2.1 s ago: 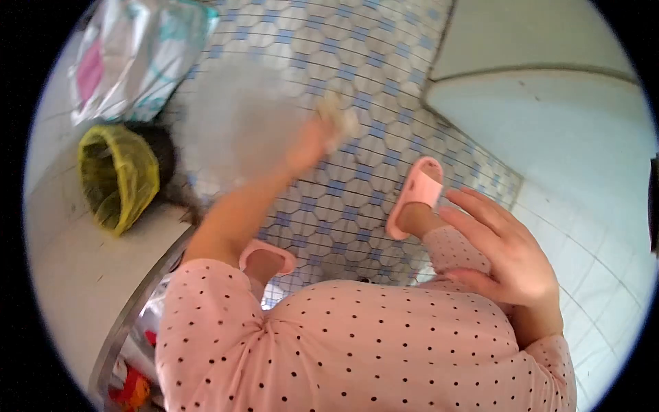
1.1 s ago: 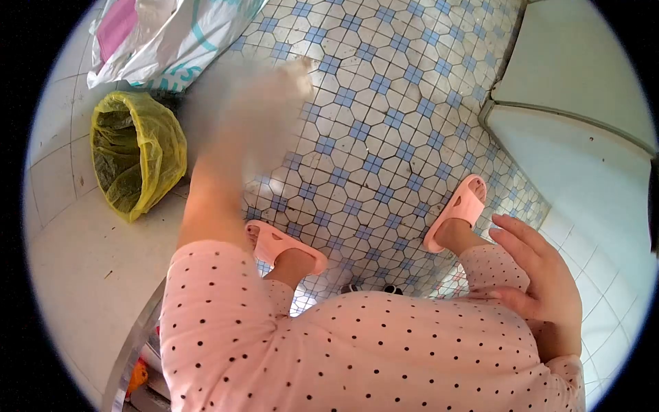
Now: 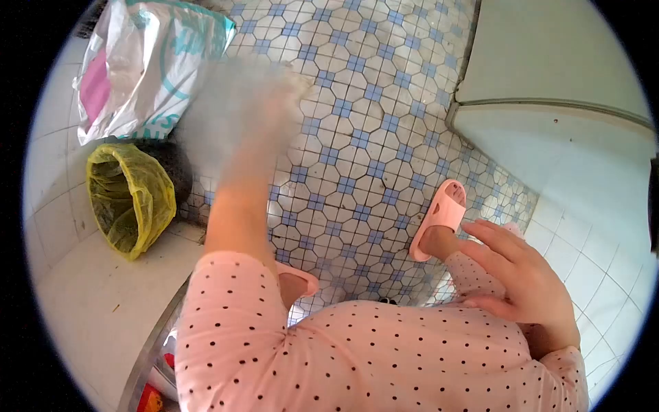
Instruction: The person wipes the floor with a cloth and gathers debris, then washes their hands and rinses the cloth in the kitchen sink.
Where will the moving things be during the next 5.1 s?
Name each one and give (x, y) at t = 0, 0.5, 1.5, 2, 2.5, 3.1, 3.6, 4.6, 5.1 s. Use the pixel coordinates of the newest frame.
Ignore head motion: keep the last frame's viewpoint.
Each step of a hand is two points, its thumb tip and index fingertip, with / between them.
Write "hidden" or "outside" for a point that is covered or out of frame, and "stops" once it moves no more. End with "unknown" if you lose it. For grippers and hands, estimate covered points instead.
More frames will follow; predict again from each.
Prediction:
crumpled off-white cloth: (297, 85) (260, 35) (390, 80) (413, 73) (408, 54) (403, 38) (458, 47) (450, 79) outside
left hand: (290, 108)/(296, 90) (236, 63)/(247, 35) (373, 94)/(386, 70) (408, 87)/(415, 74) (328, 52)/(324, 38) (399, 47)/(395, 44) (449, 52)/(448, 50) (438, 86)/(448, 84) outside
right hand: (474, 302)/(466, 245) (474, 246)/(462, 193) (464, 179)/(445, 141) (477, 143)/(465, 109) (481, 183)/(469, 144) (495, 160)/(483, 126) (500, 145)/(490, 109) (500, 135)/(493, 102) (498, 138)/(487, 99)

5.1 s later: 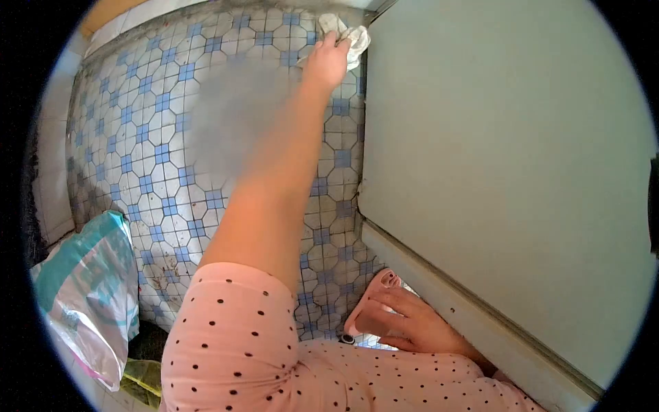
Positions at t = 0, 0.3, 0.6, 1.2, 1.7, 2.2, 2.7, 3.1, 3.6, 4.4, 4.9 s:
crumpled off-white cloth: (345, 41) (357, 96) (346, 195) (354, 173) (284, 212) (213, 256) (119, 309) hidden hidden hidden hidden
left hand: (340, 55)/(346, 44) (352, 111)/(361, 103) (327, 208)/(339, 207) (352, 188)/(351, 177) (253, 223)/(242, 207) (215, 260)/(208, 251) (130, 322)/(111, 300) unknown
right hand: (381, 344)/(366, 311) (381, 344)/(364, 313) (377, 344)/(367, 311) (389, 358)/(379, 329) (394, 372)/(381, 345) (381, 387)/(363, 366) (355, 400)/(325, 393) outside unknown

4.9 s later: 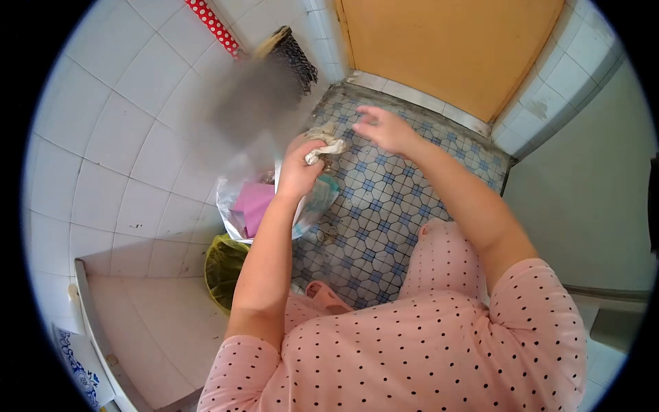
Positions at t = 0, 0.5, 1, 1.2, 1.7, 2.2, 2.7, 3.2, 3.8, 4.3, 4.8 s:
crumpled off-white cloth: (323, 144) (368, 129) (467, 176) (476, 205) (417, 189) (459, 162) (430, 154) (404, 155) (472, 143) (515, 149) (420, 125)
left hand: (321, 162)/(323, 144) (367, 134)/(364, 113) (410, 158)/(406, 152) (404, 169)/(403, 167) (403, 168)/(404, 165) (391, 167)/(392, 166) (353, 164)/(356, 160) (308, 184)/(310, 177) (366, 136)/(368, 132) (404, 121)/(406, 120) (411, 119)/(412, 118)
right hand: (352, 121)/(352, 112) (372, 141)/(362, 107) (466, 174)/(473, 177) (479, 211)/(490, 202) (426, 190)/(425, 186) (458, 171)/(460, 160) (434, 161)/(433, 148) (411, 166)/(406, 149) (468, 145)/(478, 146) (511, 153)/(521, 151) (426, 128)/(426, 120)

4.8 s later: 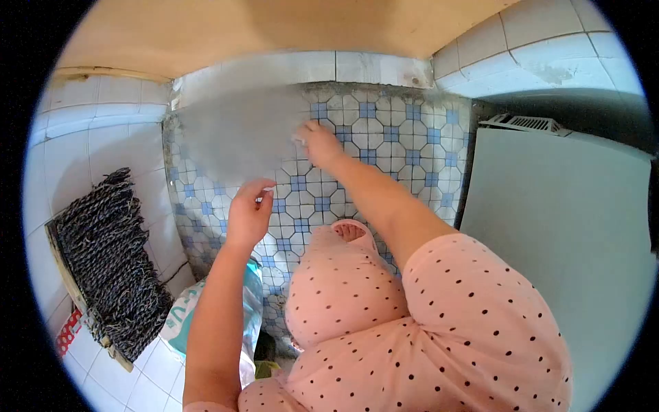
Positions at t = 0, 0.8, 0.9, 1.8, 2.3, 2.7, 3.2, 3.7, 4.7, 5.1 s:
crumpled off-white cloth: (299, 138) (370, 63) (385, 63) (266, 191) (264, 138) (233, 144) (235, 235) (195, 138) (183, 153) (170, 124)
left hand: (267, 193)/(270, 185) (249, 218)/(251, 211) (253, 222)/(255, 216) (251, 253)/(253, 246) (241, 270)/(242, 263) (232, 298)/(233, 291) (216, 323)/(212, 315) (124, 316)/(119, 308) (233, 243)/(209, 238) (236, 244)/(214, 237)
right hand: (310, 138)/(304, 122) (379, 73)/(366, 59) (395, 76)/(381, 60) (276, 196)/(267, 192) (277, 153)/(265, 141) (254, 148)/(238, 143) (248, 231)/(236, 229) (211, 135)/(191, 132) (195, 163)/(183, 154) (178, 129)/(172, 125)

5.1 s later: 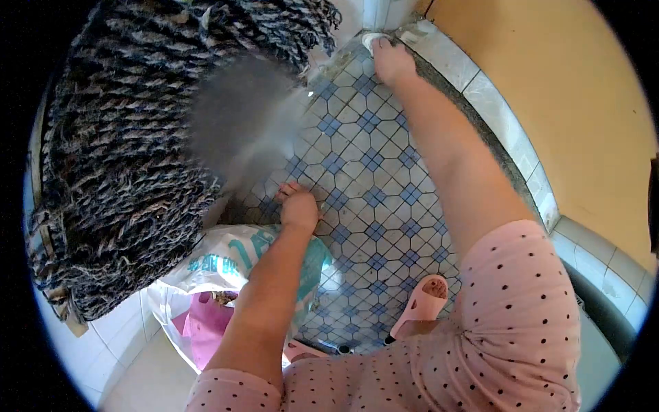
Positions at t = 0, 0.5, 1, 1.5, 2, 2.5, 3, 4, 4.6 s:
crumpled off-white cloth: (375, 42) (372, 46) (334, 179) (341, 259) (336, 275) (305, 344) hidden hidden (376, 351)
white and teal plastic bag: (221, 288) (221, 288) (221, 288) (221, 288) (221, 288) (224, 295) (239, 261) (348, 198) (352, 194)
left hand: (318, 218)/(295, 189) (317, 217)/(295, 187) (317, 229)/(302, 204) (323, 395)/(328, 381) (289, 388)/(286, 378) (193, 394)/(178, 377) (178, 326)/(175, 313) (211, 358)/(208, 346) (337, 380)/(344, 369)
right hand: (380, 56)/(373, 45) (383, 66)/(375, 49) (361, 180)/(338, 171) (356, 270)/(338, 258) (349, 293)/(337, 276) (313, 347)/(294, 322) (267, 354)/(258, 331) (572, 213)/(568, 162) (392, 357)/(378, 340)

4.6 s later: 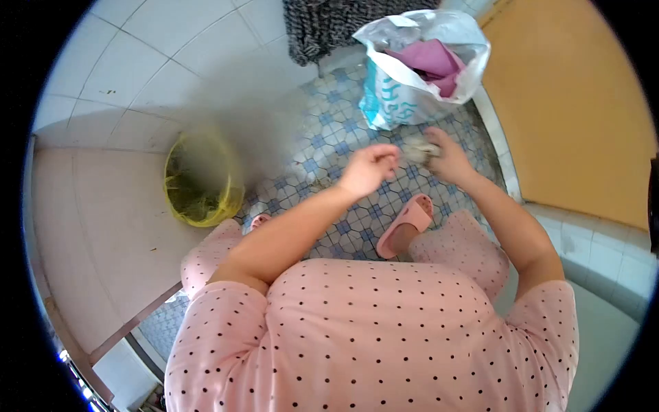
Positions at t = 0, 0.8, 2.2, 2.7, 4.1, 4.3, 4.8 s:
crumpled off-white cloth: (419, 150) (275, 160) (312, 118) (328, 120) (312, 156) hidden hidden
left hand: (391, 159)/(397, 152) (281, 168)/(278, 154) (295, 123)/(306, 110) (313, 128)/(326, 117) (299, 167)/(307, 153) (286, 179)/(283, 164) (293, 146)/(291, 130)
right hand: (430, 158)/(426, 132) (366, 227)/(360, 188) (396, 191)/(391, 157) (405, 182)/(400, 147) (410, 229)/(401, 188) (410, 229)/(404, 193) (408, 230)/(400, 193)

